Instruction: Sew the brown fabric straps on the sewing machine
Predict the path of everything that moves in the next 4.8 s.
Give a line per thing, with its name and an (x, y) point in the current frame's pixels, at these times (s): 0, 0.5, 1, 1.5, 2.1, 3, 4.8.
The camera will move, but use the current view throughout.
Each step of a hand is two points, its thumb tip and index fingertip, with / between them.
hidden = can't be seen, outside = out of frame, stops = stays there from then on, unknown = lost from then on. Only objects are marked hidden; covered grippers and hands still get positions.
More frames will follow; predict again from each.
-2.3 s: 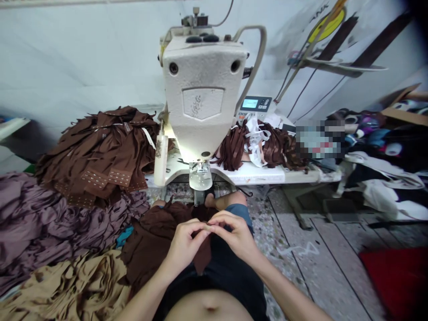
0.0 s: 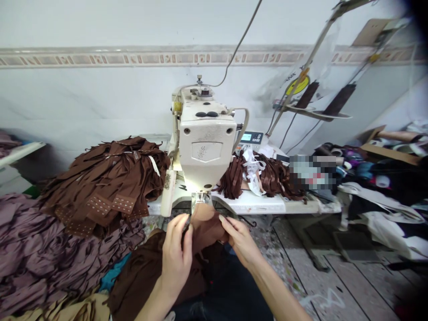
brown fabric garment piece: (204, 234) (200, 240) (210, 258) (204, 265) (210, 252) (211, 244) hidden
left hand: (186, 230)/(188, 215) (191, 236)/(193, 251) (199, 270)/(210, 259) (216, 275)/(212, 279) (207, 233)/(214, 213) (208, 230)/(213, 213) unknown
right hand: (220, 218)/(219, 229) (215, 225)/(223, 235) (226, 241)/(219, 246) (210, 252)/(210, 257) (211, 198)/(215, 201) (224, 242)/(230, 256) (279, 198)/(273, 191)

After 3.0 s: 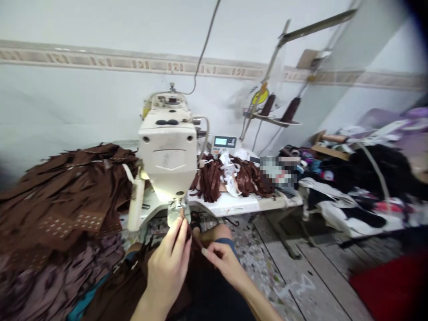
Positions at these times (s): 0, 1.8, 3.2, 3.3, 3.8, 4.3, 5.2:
brown fabric garment piece: (187, 254) hidden (179, 271) (179, 271) (180, 264) (184, 258) (177, 251)
brown fabric strap: hidden hidden (184, 302) (186, 282) (188, 245) (190, 237) (183, 231)
right hand: (202, 250)/(210, 264) (248, 199)/(244, 193) (183, 289)/(192, 295) (184, 267)/(191, 275) (179, 212)/(187, 214) (193, 232)/(193, 245) (195, 234)/(197, 248)

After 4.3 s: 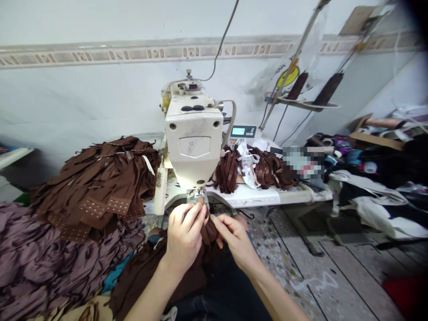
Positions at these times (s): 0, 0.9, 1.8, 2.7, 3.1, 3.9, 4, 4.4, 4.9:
brown fabric garment piece: (204, 243) (197, 236) (197, 258) (206, 242) (199, 236) (192, 251) (194, 257) (187, 270) (199, 256)
brown fabric strap: (209, 225) (202, 218) (206, 222) (208, 200) (209, 201) (227, 213) (230, 228) hidden hidden
left hand: (196, 220)/(208, 205) (191, 222)/(185, 209) (203, 232)/(208, 233) (206, 220)/(205, 201) (184, 241)/(187, 225) (167, 244)/(164, 249) (174, 248)/(172, 254) (207, 256)/(202, 263) (194, 234)/(208, 222)
right hand: (212, 220)/(212, 232) (213, 222)/(215, 235) (206, 210)/(209, 213) (203, 183)/(200, 182) (211, 201)/(208, 207) (224, 233)/(227, 230) (223, 241)/(226, 234) (198, 255)/(200, 251) (201, 209)/(204, 212)

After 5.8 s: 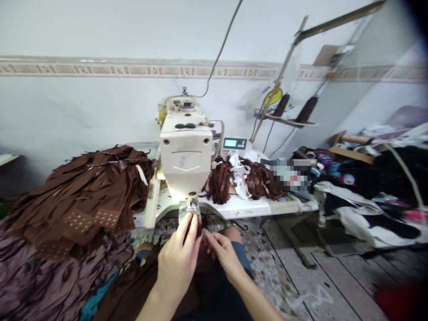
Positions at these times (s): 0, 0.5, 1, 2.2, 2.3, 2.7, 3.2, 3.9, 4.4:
brown fabric garment piece: (199, 254) (196, 244) hidden (197, 262) (195, 263) (188, 265) (192, 263) (197, 263) (197, 262)
brown fabric strap: hidden hidden (235, 180) (210, 289) (203, 299) (200, 250) (203, 236) (202, 234) (200, 232)
left hand: (197, 236)/(198, 216) (185, 265)/(195, 254) unknown
right hand: (207, 231)/(207, 245) (222, 190)/(221, 190) (238, 176)/(235, 176) (200, 290)/(207, 297) (197, 283)/(204, 296) (197, 227)/(199, 237) (202, 221)/(201, 229) (206, 230)/(205, 242) (202, 221)/(203, 233)

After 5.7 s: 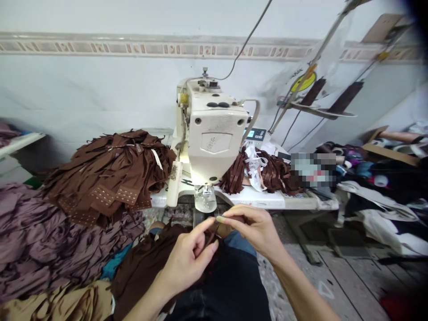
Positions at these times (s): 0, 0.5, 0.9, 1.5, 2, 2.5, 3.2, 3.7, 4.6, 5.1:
brown fabric garment piece: (201, 245) (205, 237) (212, 239) (204, 235) (203, 236) (211, 257) (211, 249) (210, 243) (211, 242) (209, 245)
brown fabric strap: (215, 228) (210, 203) (212, 196) (218, 195) (221, 205) hidden hidden hidden hidden hidden
left hand: (212, 242)/(213, 222) (202, 217)/(205, 214) (209, 220)/(214, 204) (191, 226)/(196, 217) (171, 220)/(173, 217) (201, 241)/(201, 235) (201, 231)/(216, 228) (206, 223)/(217, 210) (214, 222)/(220, 204) (214, 218)/(218, 200)
right hand: (223, 218)/(224, 219) (213, 188)/(213, 191) (211, 183)/(210, 183) (221, 189)/(216, 193) (215, 214)/(221, 225) (223, 265)/(227, 261) (217, 211)/(215, 220) (214, 204)/(207, 204) (218, 211)/(212, 217) (219, 212)/(214, 227)

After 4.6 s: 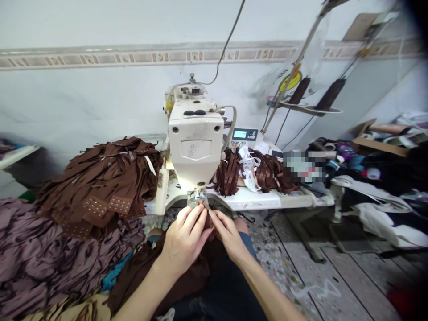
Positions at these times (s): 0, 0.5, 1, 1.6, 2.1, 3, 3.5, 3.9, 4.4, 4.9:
brown fabric garment piece: (204, 248) (203, 251) (198, 238) (197, 259) (196, 282) (201, 258) (197, 282) (196, 288) stops
left hand: (206, 227)/(211, 208) (206, 223)/(209, 204) (172, 242)/(177, 240) (198, 244)/(196, 235) (201, 261)/(207, 254) (203, 239)/(206, 242) (205, 251)/(211, 255) (206, 260)/(210, 266) (206, 261)/(210, 265) (210, 264)/(211, 265)
right hand: (210, 215)/(205, 221) (211, 216)/(208, 232) (233, 220)/(225, 231) (233, 228)/(226, 240) (205, 257)/(199, 244) (202, 228)/(206, 237) (207, 251)/(201, 247) (207, 256)/(205, 259) (207, 261)/(206, 253) (208, 258)/(209, 265)

